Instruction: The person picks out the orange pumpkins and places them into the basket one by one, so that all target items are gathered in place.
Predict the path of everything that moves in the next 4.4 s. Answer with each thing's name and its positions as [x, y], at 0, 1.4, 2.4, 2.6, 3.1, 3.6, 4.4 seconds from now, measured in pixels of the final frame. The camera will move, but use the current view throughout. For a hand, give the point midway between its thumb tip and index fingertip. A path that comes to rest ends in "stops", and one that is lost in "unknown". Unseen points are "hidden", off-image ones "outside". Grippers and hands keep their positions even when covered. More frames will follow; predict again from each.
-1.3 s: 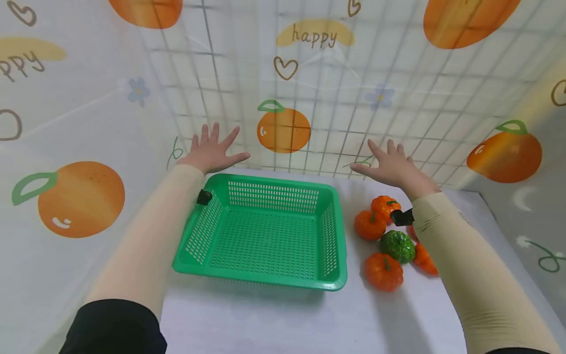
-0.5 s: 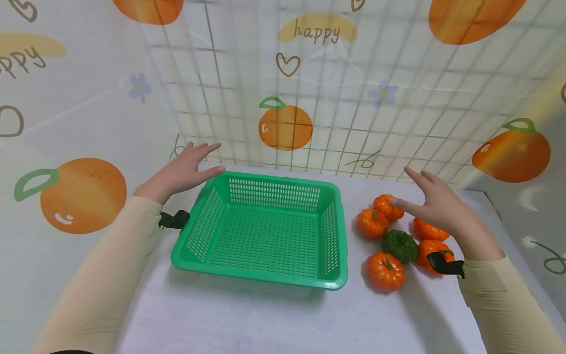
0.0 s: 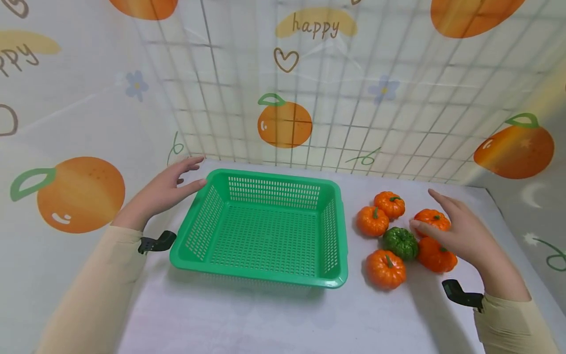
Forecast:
orange pumpkin: [436, 255] [436, 252] [436, 229] [423, 217] [379, 188] [330, 180] [266, 195]
left hand: [203, 171] [187, 211] stops
right hand: [418, 207] [437, 247] [436, 226] [423, 213] [377, 186] [328, 179] [264, 194]

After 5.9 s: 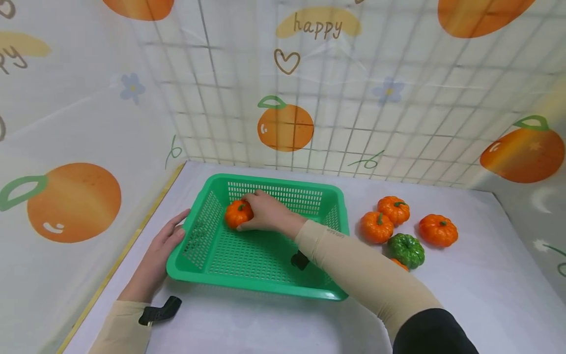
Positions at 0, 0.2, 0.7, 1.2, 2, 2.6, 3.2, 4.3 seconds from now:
right hand: [238, 215] [238, 215] [239, 213] [240, 201] [271, 190] [307, 192] [353, 217] [398, 259]

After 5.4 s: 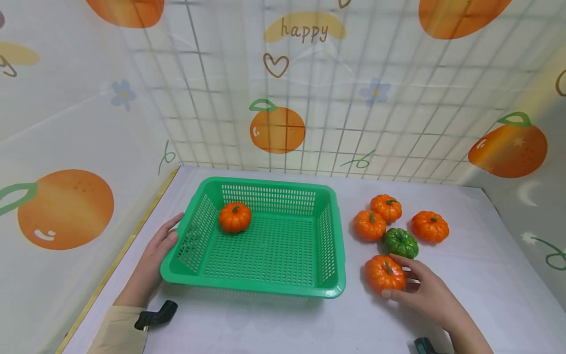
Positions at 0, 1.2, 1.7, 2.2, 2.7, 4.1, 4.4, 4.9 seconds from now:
orange pumpkin: [385, 275] [373, 224] [344, 206] [309, 204] [280, 209] [235, 242] [228, 248] [221, 252]
right hand: [383, 272] [375, 221] [345, 203] [309, 202] [278, 207] [234, 240] [227, 246] [221, 252]

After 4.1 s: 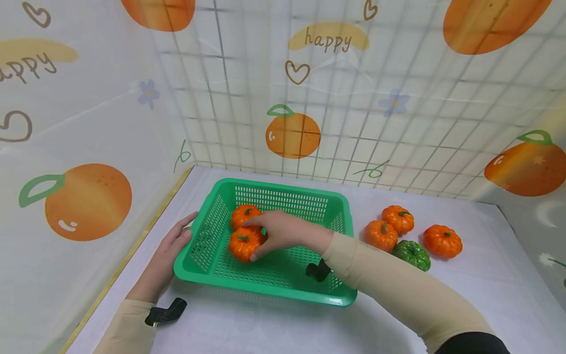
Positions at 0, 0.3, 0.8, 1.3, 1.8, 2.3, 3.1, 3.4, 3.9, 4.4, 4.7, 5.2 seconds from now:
orange pumpkin: [247, 244] [240, 248] [232, 253] [228, 257] stops
right hand: [246, 242] [239, 246] [232, 252] [228, 255] [235, 247] [257, 229] [321, 214] [346, 213] [394, 213] [436, 214] [449, 215] [449, 222]

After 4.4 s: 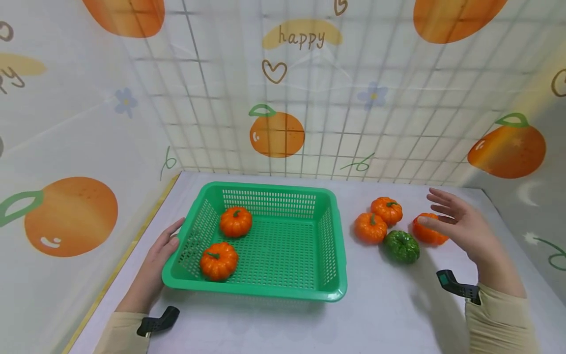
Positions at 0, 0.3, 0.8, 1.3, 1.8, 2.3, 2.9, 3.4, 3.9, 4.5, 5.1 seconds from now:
orange pumpkin: [430, 229] [430, 229] [430, 229] [430, 229] [431, 226] [429, 212] [407, 199] [371, 194] [344, 196] [312, 201] [278, 211]
right hand: [421, 203] [434, 204] [435, 211] [430, 222] [427, 222] [427, 209] [405, 196] [368, 192] [343, 194] [309, 198] [277, 210]

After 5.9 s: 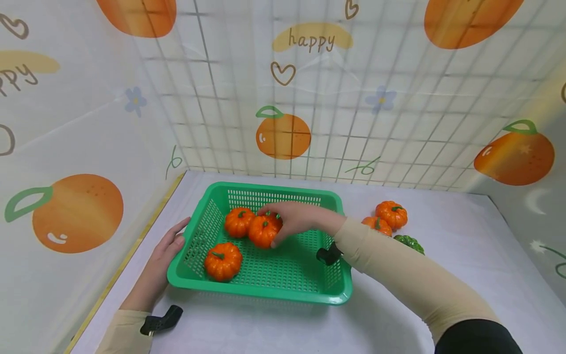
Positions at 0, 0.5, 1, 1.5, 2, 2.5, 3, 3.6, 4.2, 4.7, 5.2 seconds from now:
orange pumpkin: [264, 231] [263, 240] [259, 242] [253, 244] stops
right hand: [263, 230] [265, 237] [262, 238] [256, 241] [256, 234] [269, 217] [294, 206] [331, 193] [371, 190] [393, 195] [397, 204]

